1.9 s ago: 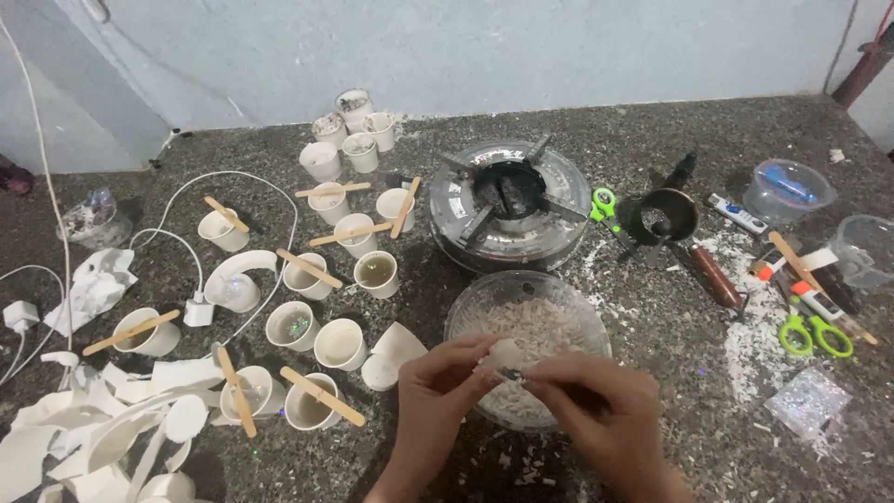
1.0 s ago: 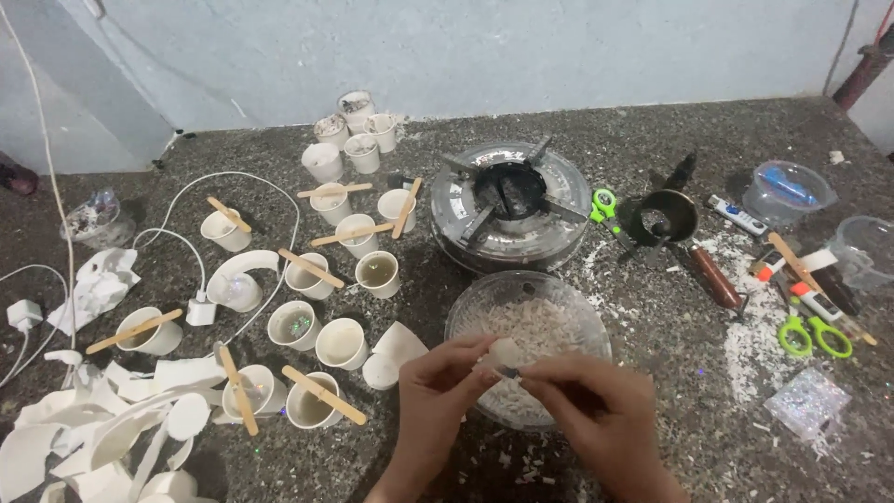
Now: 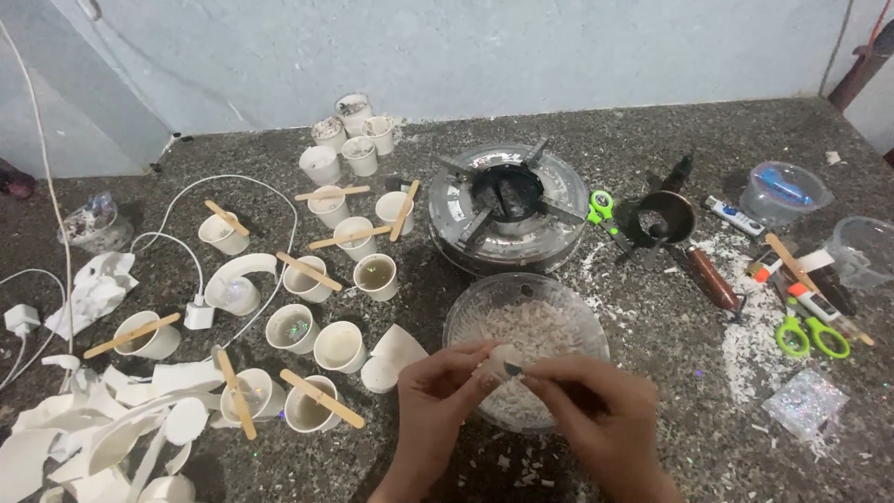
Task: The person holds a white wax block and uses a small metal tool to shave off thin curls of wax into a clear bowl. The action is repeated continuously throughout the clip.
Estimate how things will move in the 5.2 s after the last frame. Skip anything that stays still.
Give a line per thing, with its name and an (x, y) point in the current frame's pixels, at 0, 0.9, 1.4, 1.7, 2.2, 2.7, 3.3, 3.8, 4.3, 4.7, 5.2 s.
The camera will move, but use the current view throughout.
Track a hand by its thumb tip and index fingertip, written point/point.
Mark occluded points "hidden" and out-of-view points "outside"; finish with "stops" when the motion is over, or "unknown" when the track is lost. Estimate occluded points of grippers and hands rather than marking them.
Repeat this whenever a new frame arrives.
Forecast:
white wax piece: (501, 359) (501, 357) (502, 356) (505, 367) (500, 358) (500, 359) (481, 333) (484, 344) (490, 363) (491, 367) (516, 399)
small metal blade: (514, 369) (510, 374) (515, 362) (568, 323) (506, 379) (516, 358) (568, 322) (533, 355) (509, 378) (539, 350) (543, 347)
left hand: (498, 373)/(495, 365) (494, 374)/(488, 372) (495, 374)/(490, 363) (495, 379)/(489, 363) (493, 372)/(473, 384) (493, 369)/(487, 375) (458, 342)/(472, 321) (485, 361)/(481, 335) (495, 375)/(490, 347) (494, 382)/(487, 342) (524, 417)/(519, 383)
right hand: (526, 384)/(527, 370) (524, 386)/(523, 378) (525, 377)/(528, 362) (579, 343)/(580, 331) (519, 391)/(520, 384) (527, 372)/(528, 366) (584, 343)/(569, 320) (557, 377)/(542, 363) (528, 393)/(523, 379) (561, 367)/(552, 362) (557, 368)/(555, 356)

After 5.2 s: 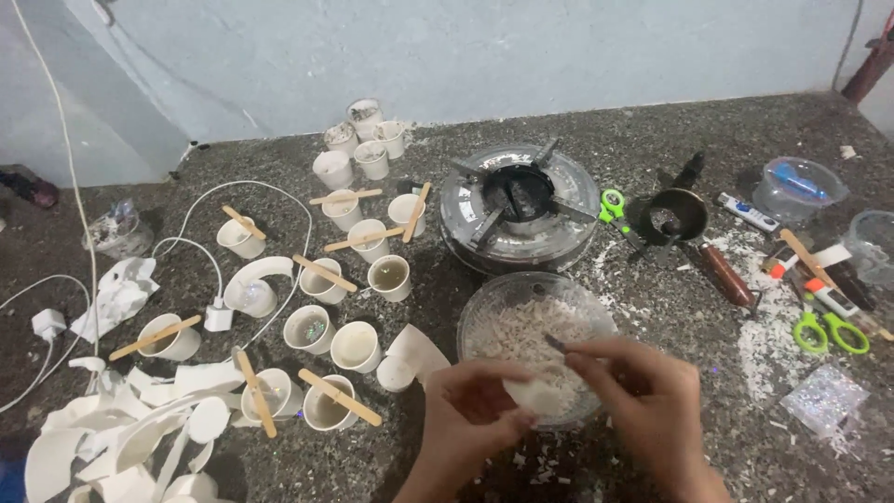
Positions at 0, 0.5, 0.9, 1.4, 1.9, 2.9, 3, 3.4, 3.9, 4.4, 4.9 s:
white wax piece: (531, 394) (515, 379) (500, 361) (531, 395) (508, 367) (510, 358) (510, 359) (499, 358) (506, 358) stops
small metal blade: (556, 344) (541, 359) (534, 379) (570, 333) (531, 375) (529, 372) (527, 369) (559, 336) (530, 359) (545, 357) (542, 360)
left hand: (539, 412)/(533, 379) (514, 392)/(508, 365) (504, 377)/(494, 346) (532, 415)/(525, 379) (515, 385)/(502, 357) (520, 381)/(511, 346) (523, 380)/(512, 345) (515, 373)/(504, 338) (517, 374)/(508, 344) (517, 366)/(511, 341) (514, 361)/(504, 335)
right hand: (570, 364)/(569, 352) (554, 375)/(550, 366) (550, 393)/(544, 381) (587, 359)/(582, 344) (544, 387)/(540, 375) (544, 385)/(541, 377) (541, 384)/(543, 373) (571, 358)/(568, 348) (542, 379)/(540, 365) (560, 364)/(540, 356) (554, 364)/(536, 358)

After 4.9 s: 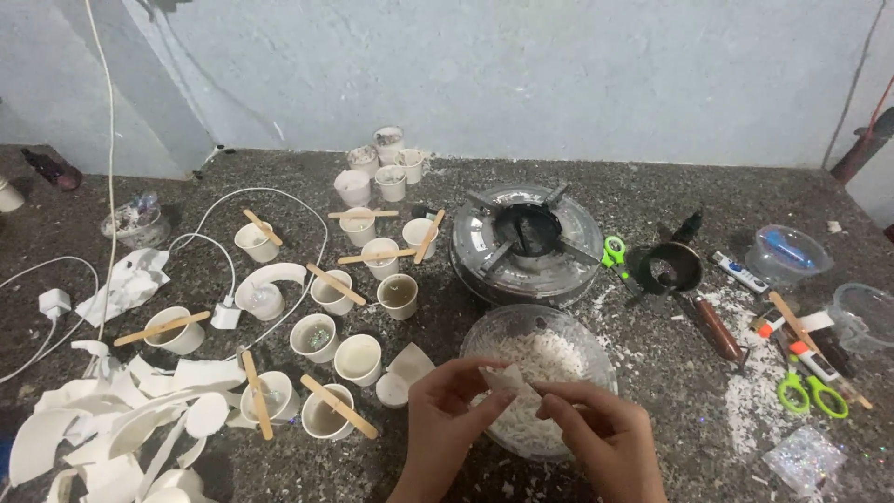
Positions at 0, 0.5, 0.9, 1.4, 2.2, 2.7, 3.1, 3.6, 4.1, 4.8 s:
white wax piece: (506, 380) (511, 376) (523, 386) (510, 378) (526, 395) (519, 393) (511, 385) (529, 402) (514, 389) (525, 404)
small metal blade: (538, 393) (539, 392) (559, 369) (537, 400) (557, 372) (542, 396) (531, 408) (550, 386) (531, 413) (547, 387)
left hand: (513, 390)/(506, 364) (510, 389)/(503, 361) (525, 403)/(513, 374) (513, 391)/(510, 365) (524, 408)/(525, 386) (518, 402)/(522, 379) (511, 394)/(514, 377) (521, 407)/(528, 392) (506, 394)/(511, 380) (517, 409)/(524, 394)
right hand: (549, 397)/(533, 390) (547, 401)/(535, 391) (571, 392)/(564, 374) (550, 413)/(547, 399) (568, 392)/(566, 382) (550, 412)/(546, 394) (545, 420)/(538, 406) (563, 403)/(562, 394) (543, 424)/(537, 410) (560, 401)/(556, 391)

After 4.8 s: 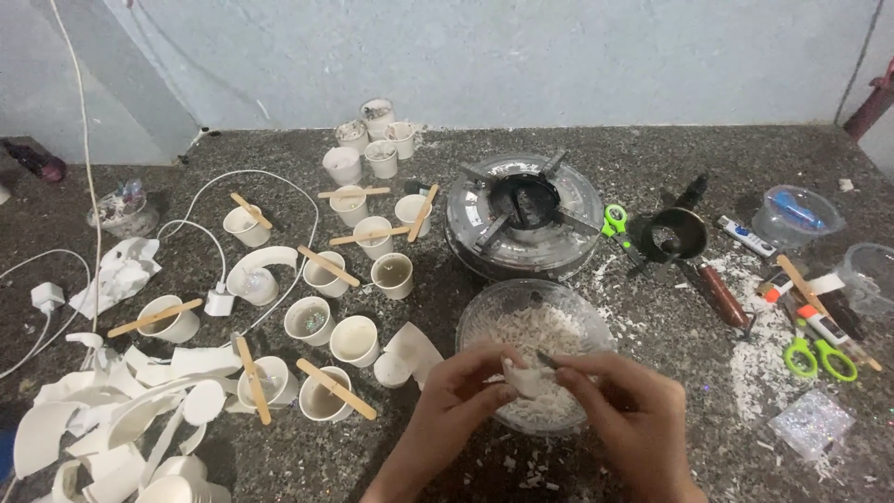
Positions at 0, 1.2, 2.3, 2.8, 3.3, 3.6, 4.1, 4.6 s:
white wax piece: (525, 379) (511, 364) (531, 383) (509, 357) (514, 364) stops
small metal blade: (548, 361) (528, 383) (549, 353) (528, 377) (525, 382) (525, 376) stops
left hand: (516, 385)/(523, 369) (501, 370)/(508, 354) (523, 391)/(529, 371) (501, 361)/(510, 343) (505, 367)/(516, 354) (510, 373)/(518, 362) (503, 364)/(512, 351) (509, 371)/(518, 365)
right hand: (561, 374)/(557, 365) (542, 396)/(536, 380) (561, 370)/(556, 362) (542, 394)/(541, 377) (538, 400)/(535, 385) (543, 390)/(539, 374) (540, 396)/(537, 381) (544, 391)/(540, 374)

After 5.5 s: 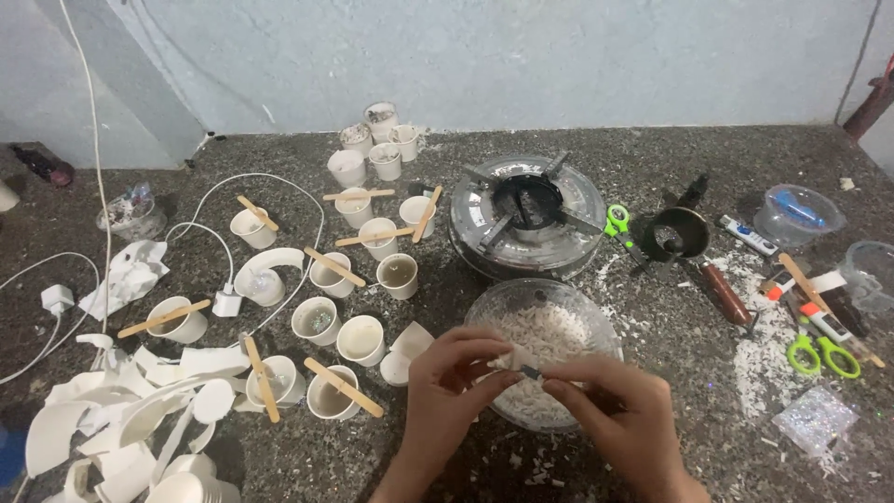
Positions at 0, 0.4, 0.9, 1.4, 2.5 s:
small metal blade: (531, 372) (534, 370) (533, 365) (540, 356) (567, 335)
right hand: (546, 389)/(544, 371) (548, 384)/(544, 372) (550, 379)/(545, 372) (554, 377)/(551, 366) (584, 358)/(578, 342)

